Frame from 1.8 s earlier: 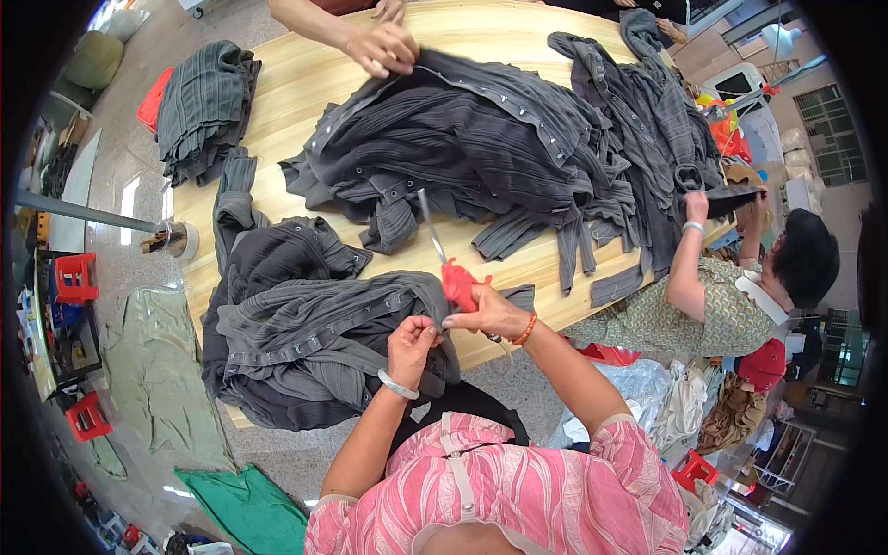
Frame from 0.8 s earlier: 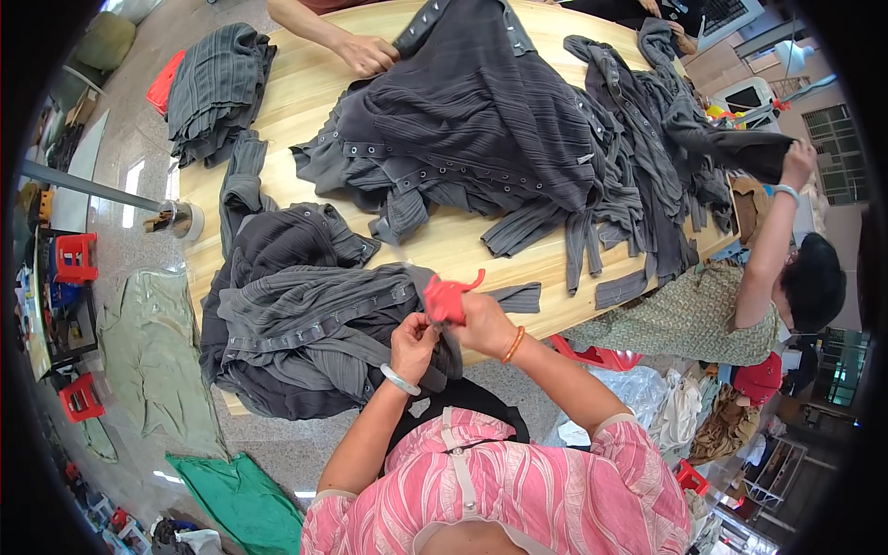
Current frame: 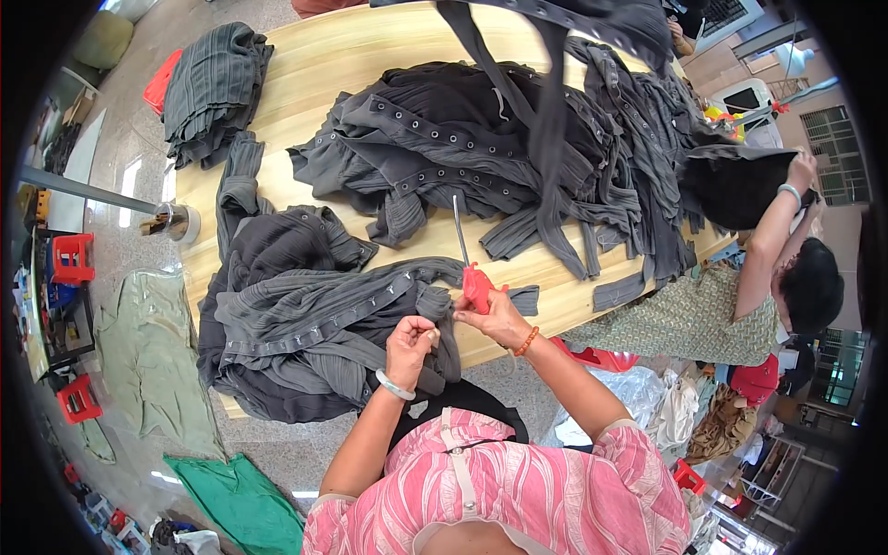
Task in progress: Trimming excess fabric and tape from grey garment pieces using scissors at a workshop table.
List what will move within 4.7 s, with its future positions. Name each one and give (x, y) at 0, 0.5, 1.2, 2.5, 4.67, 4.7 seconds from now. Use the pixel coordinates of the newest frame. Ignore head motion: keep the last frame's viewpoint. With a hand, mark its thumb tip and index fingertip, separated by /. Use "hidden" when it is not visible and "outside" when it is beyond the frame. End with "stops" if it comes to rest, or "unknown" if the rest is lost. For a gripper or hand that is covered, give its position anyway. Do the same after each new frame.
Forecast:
red tool with long metal nozzle: (475, 284) (486, 266) (484, 265) (452, 272) (569, 346) (567, 350)
left hand: (434, 333)/(430, 325) (450, 301)/(439, 285) (448, 316)/(439, 314) (443, 322)/(441, 326) (477, 369)/(498, 340) (476, 370)/(498, 340)
right hand: (456, 317)/(455, 306) (468, 287)/(470, 279) (463, 284)/(465, 289) (453, 291)/(462, 291) (560, 361)/(573, 353) (559, 366)/(571, 357)

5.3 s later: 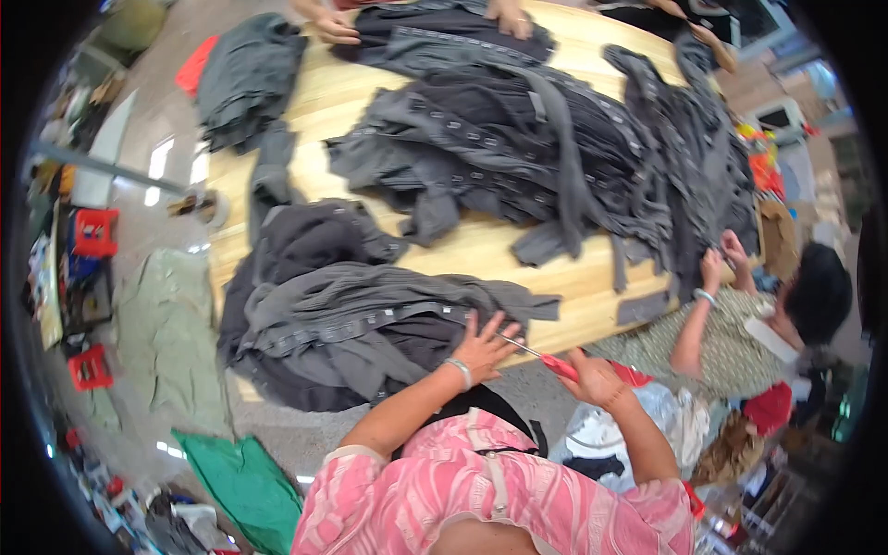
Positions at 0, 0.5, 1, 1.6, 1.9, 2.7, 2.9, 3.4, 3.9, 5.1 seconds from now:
red tool with long metal nozzle: (555, 365) (563, 368) (506, 367) (425, 404) (377, 410) (500, 325) (528, 303) (587, 253) (422, 256) (287, 275)
grey ribbed garment with hooks: (368, 316) (362, 311) (372, 305) (366, 309) (361, 310) (407, 295) (534, 188) (534, 110) stops
dark grey ribbed garment with hooks: (308, 239) (308, 239) (308, 239) (308, 239) (308, 239) (308, 239) (308, 239) (308, 239) (327, 284) (319, 289)
left hand: (498, 376)/(522, 341) (506, 365)/(508, 343) (304, 323)/(292, 321) (280, 297)/(277, 296) (233, 283)/(221, 249) (74, 322)/(61, 284) (164, 102)/(187, 55) (343, 125)/(346, 118) (294, 284)/(288, 276) (273, 350)/(260, 336)
right hand: (564, 380)/(574, 362) (576, 371)/(581, 365) (514, 372)/(515, 360) (440, 413)/(436, 389) (391, 420)/(388, 398) (525, 375)/(528, 356) (645, 315)/(654, 296) (586, 266)/(596, 277) (414, 279)/(427, 278) (298, 297)/(304, 282)

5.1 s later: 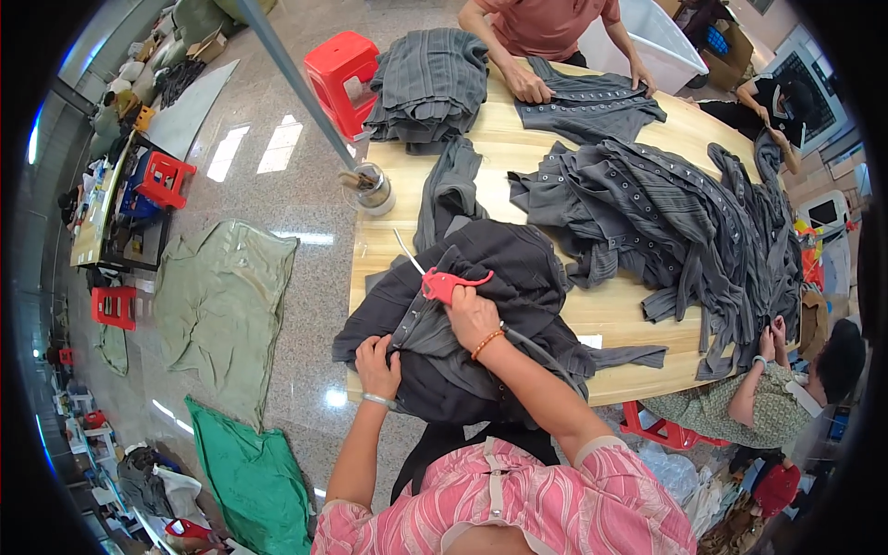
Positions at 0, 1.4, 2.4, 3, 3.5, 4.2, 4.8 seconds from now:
red tool with long metal nozzle: (440, 284) (637, 365) (617, 424) (605, 403) (571, 408) (447, 388) (566, 403)
dark grey ribbed garment with hooks: (465, 305) (498, 319) (491, 318) (472, 319) (480, 319) (487, 319) (513, 319)
left hand: (395, 354)/(387, 337) (370, 343)/(365, 330) (567, 399)/(584, 377) (572, 399)/(589, 375) (486, 393)/(482, 355) (382, 344)/(381, 323) (454, 356)/(459, 327)
right hand: (445, 308)/(458, 295) (628, 375)/(632, 375) (619, 436)/(628, 430) (611, 415)/(613, 400) (583, 416)/(583, 402) (475, 393)/(477, 385) (567, 415)/(579, 414)

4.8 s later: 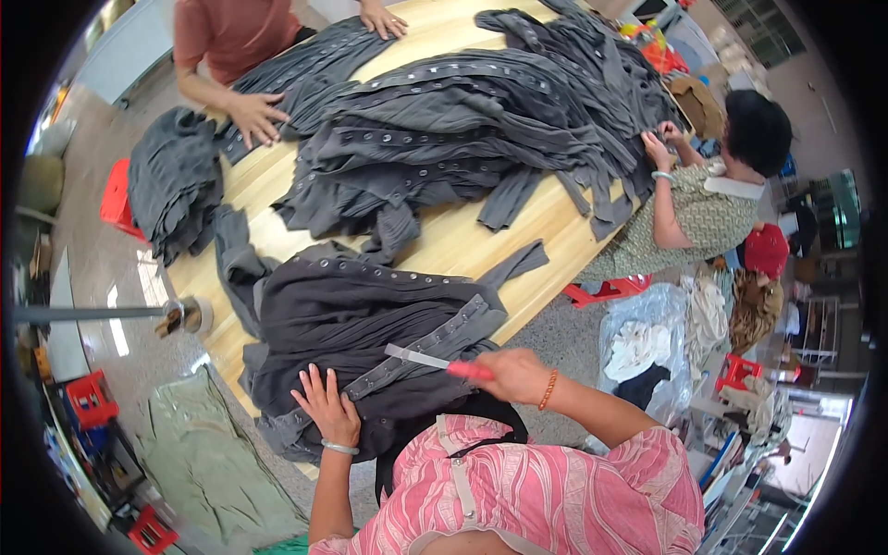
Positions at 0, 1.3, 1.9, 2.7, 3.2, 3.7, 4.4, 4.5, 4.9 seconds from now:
red tool with long metal nozzle: (466, 370) (473, 386) hidden hidden hidden (604, 85) (542, 269) (532, 278) (435, 288)
dark grey ribbed garment with hooks: (368, 326) (312, 359) (286, 258) (547, 51) (528, 138) (470, 95) (436, 105) stops
dark grey ribbed garment with hooks: hidden (387, 359) (387, 359) (387, 359) (387, 359) (387, 359) (387, 359) (387, 359) (354, 326)
left hand: (345, 394)/(328, 370) (252, 338)/(228, 328) unknown
right hand: (473, 381)/(487, 370) (487, 399)/(468, 394) (377, 360)/(366, 326) (678, 155)/(678, 133) (632, 195)/(628, 197) (612, 100)/(623, 113) (547, 274)/(551, 263) (539, 286)/(541, 273) (430, 320)/(447, 298)

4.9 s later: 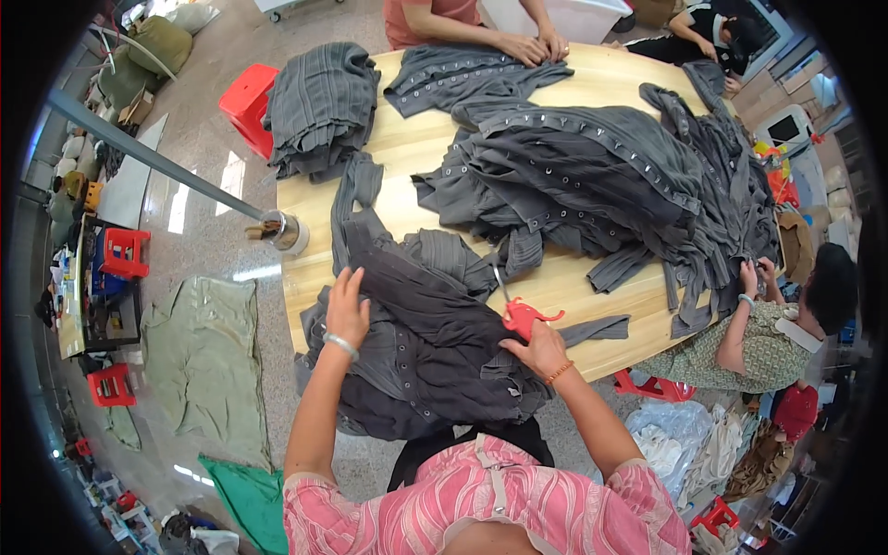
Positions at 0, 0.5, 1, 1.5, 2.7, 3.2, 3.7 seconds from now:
red tool with long metal nozzle: (520, 318) (546, 298) (526, 346) (512, 331) (496, 400) (383, 386) (486, 392)
dark grey ribbed garment with hooks: (430, 319) (436, 298) (424, 349) (415, 357) (409, 353) stops
left hand: (362, 303)/(358, 272) (342, 298)/(343, 276) (330, 379)/(322, 342) (313, 368)/(312, 358) (381, 380)/(339, 358) (389, 380)/(349, 355) (427, 388)/(398, 363)
right hand: (505, 344)/(526, 332) (529, 326)/(549, 315) (524, 360)/(531, 350) (511, 356)/(523, 340) (511, 402)/(499, 390) (401, 396)/(408, 379) (501, 404)/(505, 385)

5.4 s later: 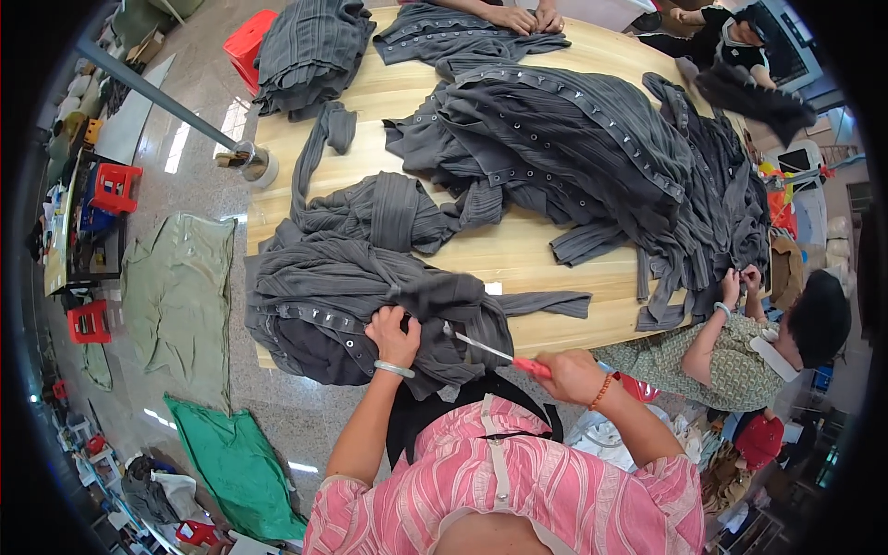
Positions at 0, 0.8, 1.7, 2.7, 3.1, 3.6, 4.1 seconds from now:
red tool with long metal nozzle: (529, 366) (454, 277) (425, 282) (432, 271) (438, 270) (440, 260) (496, 247)
left hand: (414, 319)/(409, 309) (403, 311)/(408, 304) (408, 325)/(402, 314) (413, 318)/(409, 311) (406, 317)/(405, 310) (423, 337)/(427, 327) (266, 286)/(250, 271)
right hand: (535, 377)/(545, 369) (449, 309)/(456, 293) (418, 312)/(424, 301) (416, 303)/(425, 296) (422, 302)/(426, 296) (432, 284)/(435, 276) (472, 273)/(477, 276)

